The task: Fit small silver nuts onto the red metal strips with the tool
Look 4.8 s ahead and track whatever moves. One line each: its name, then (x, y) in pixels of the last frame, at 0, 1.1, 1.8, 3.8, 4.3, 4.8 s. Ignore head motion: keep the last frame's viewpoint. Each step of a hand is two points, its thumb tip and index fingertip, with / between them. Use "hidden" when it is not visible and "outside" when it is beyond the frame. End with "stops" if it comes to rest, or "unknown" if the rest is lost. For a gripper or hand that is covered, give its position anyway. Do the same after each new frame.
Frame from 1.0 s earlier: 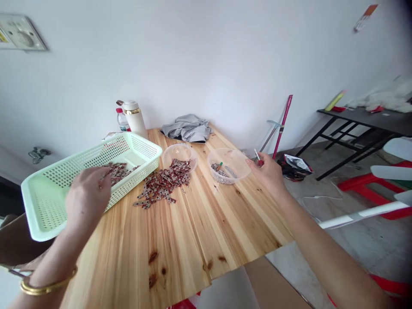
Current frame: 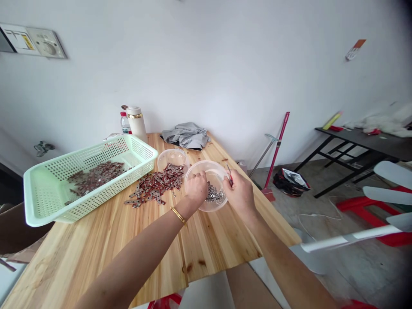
red-handled screwdriver: (230, 176) (291, 196) (208, 181) hidden (186, 220) (155, 207)
clear plastic bowl with nuts: (209, 186) (253, 198) (193, 188) (209, 175) stops
handful of small silver nuts: (214, 195) (248, 205) (193, 195) (173, 207) stops
left hand: (205, 181)/(204, 176) (213, 177)/(217, 176) (191, 212)/(180, 185) (156, 199)/(159, 200) (141, 211)/(141, 215) (139, 216)/(141, 217)
right hand: (226, 178)/(223, 177) (280, 192)/(276, 191) (209, 184)/(204, 177) unknown

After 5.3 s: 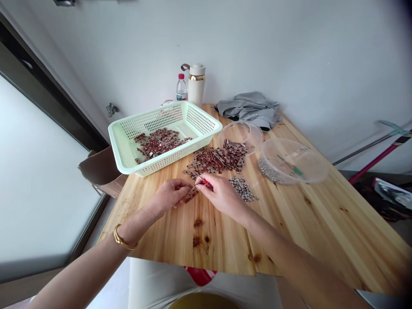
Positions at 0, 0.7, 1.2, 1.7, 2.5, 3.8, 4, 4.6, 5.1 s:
red-handled screwdriver: (206, 183) (255, 200) (252, 207) (251, 207) (228, 211) (231, 212) (230, 212) (259, 208) (255, 207)
red metal strip: (192, 191) (210, 202) (218, 209) (220, 211) (217, 208) (219, 208) (220, 208) (219, 208) (216, 209)
left hand: (190, 187)/(192, 191) (208, 202)/(207, 206) (214, 208)/(218, 211) (216, 209)/(218, 213) (215, 209)/(218, 212) (213, 209)/(214, 215) (213, 209)/(214, 214) (215, 209)/(212, 214) (218, 212)/(216, 213)
right hand: (198, 184)/(197, 187) (243, 197)/(239, 196) (247, 206)/(245, 208) (245, 208)/(245, 211) (232, 211)/(227, 215) (241, 220)/(230, 215) (239, 222)/(229, 215) (253, 207)/(251, 207) (247, 206)/(247, 207)

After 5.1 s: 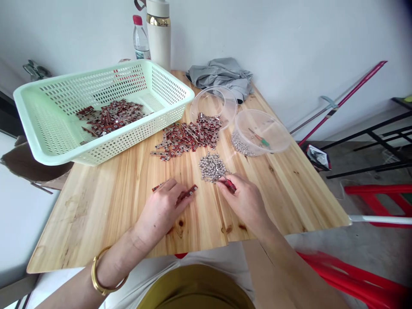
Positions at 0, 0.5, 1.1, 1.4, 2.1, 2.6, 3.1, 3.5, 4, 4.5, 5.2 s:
red-handled screwdriver: (227, 183) (210, 193) (192, 200) (204, 194) (197, 194) (231, 181) (224, 179) (194, 193) (193, 197) stops
left hand: (191, 195)/(188, 196) (185, 196)/(187, 196) (185, 194)/(188, 196) (185, 194)/(187, 195) (184, 193)/(185, 196) (185, 193)/(187, 195) (182, 192)/(185, 195) (180, 193)/(185, 194) (176, 193)/(181, 197) stops
right hand: (219, 183)/(220, 184) (205, 190)/(202, 192) (198, 199)/(189, 191) (204, 200)/(195, 186) (206, 199)/(195, 195) (222, 182)/(219, 182) (218, 181)/(216, 184) (191, 192)/(188, 196) (191, 196)/(186, 199) (203, 206)/(192, 199) (200, 208)/(189, 198)

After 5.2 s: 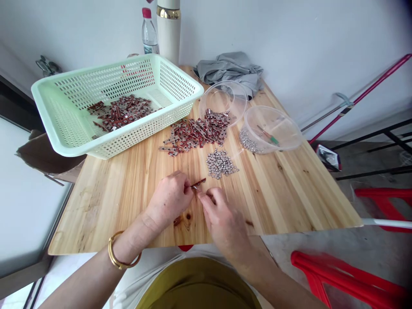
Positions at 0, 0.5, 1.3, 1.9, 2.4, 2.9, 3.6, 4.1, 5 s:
red-handled screwdriver: (200, 192) (231, 193) (230, 180) (232, 181) (228, 176) (227, 176) (200, 179) stops
red metal strip: (197, 184) (119, 122) hidden hidden hidden hidden hidden hidden hidden
red metal strip: hidden (172, 181) (192, 171) (189, 177) (193, 181) (190, 179) (186, 182) (184, 180) (188, 177)
left hand: (185, 186)/(188, 190) (138, 130)/(140, 119) (197, 173)/(191, 173) (189, 174)/(187, 178) (187, 180)/(188, 183) (184, 181)/(183, 184) (185, 183)/(187, 183) (184, 183)/(188, 181) (181, 180)/(181, 185)
right hand: (208, 203)/(197, 192) (233, 195)/(224, 186) (226, 178)/(222, 180) (226, 179)/(223, 181) (224, 175)/(223, 177) (223, 177)/(222, 180) (197, 178)/(195, 182) (196, 179)/(193, 183) (205, 186)/(197, 182)

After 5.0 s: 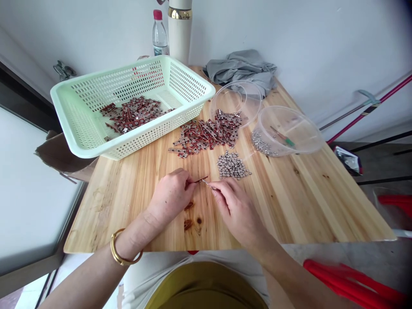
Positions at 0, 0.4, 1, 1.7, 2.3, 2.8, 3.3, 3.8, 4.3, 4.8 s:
red-handled screwdriver: (209, 185) (207, 185) (241, 179) (209, 181) (197, 194) (201, 190) (199, 190) (199, 189) (231, 178) (256, 187)
left hand: (191, 183)/(191, 188) (191, 183)/(191, 188) (191, 183)/(192, 189) (188, 181)/(195, 183) (186, 183)/(190, 186) (185, 184)/(188, 188) (185, 184)/(189, 187) (186, 184)/(189, 187) (186, 186)/(190, 188) (167, 143)/(172, 134)
right hand: (217, 190)/(208, 186) (213, 191)/(204, 189) (233, 179)/(232, 180) (205, 181)/(203, 185) (201, 193)/(193, 186) (206, 194)/(200, 193) (207, 194)/(198, 191) (205, 194)/(197, 192) (220, 181)/(218, 177) (248, 183)/(240, 183)

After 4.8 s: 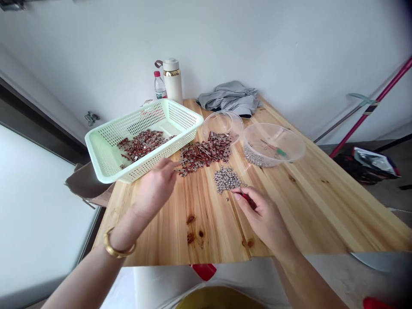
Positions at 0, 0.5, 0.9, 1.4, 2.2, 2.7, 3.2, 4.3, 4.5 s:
red-handled screwdriver: (245, 197) (246, 201) (244, 198) (226, 198) (227, 191) (226, 186) (216, 188) (229, 193) (228, 193)
red metal strip: hidden (180, 177) (198, 195) (205, 199) stops
left hand: (167, 166)/(172, 158) (181, 173)/(181, 180) (194, 195)/(195, 199) (201, 198)/(203, 202) (199, 199)/(206, 201) (199, 198)/(206, 200) (199, 198)/(205, 200) (196, 198)/(205, 199) (195, 201)/(205, 199)
right hand: (236, 193)/(232, 194) (237, 199)/(232, 200) (236, 197)/(233, 194) (238, 201)/(232, 201) (224, 193)/(223, 196) (222, 186)/(221, 190) (212, 189)/(213, 193) (224, 192)/(223, 194) (223, 193)/(222, 196)

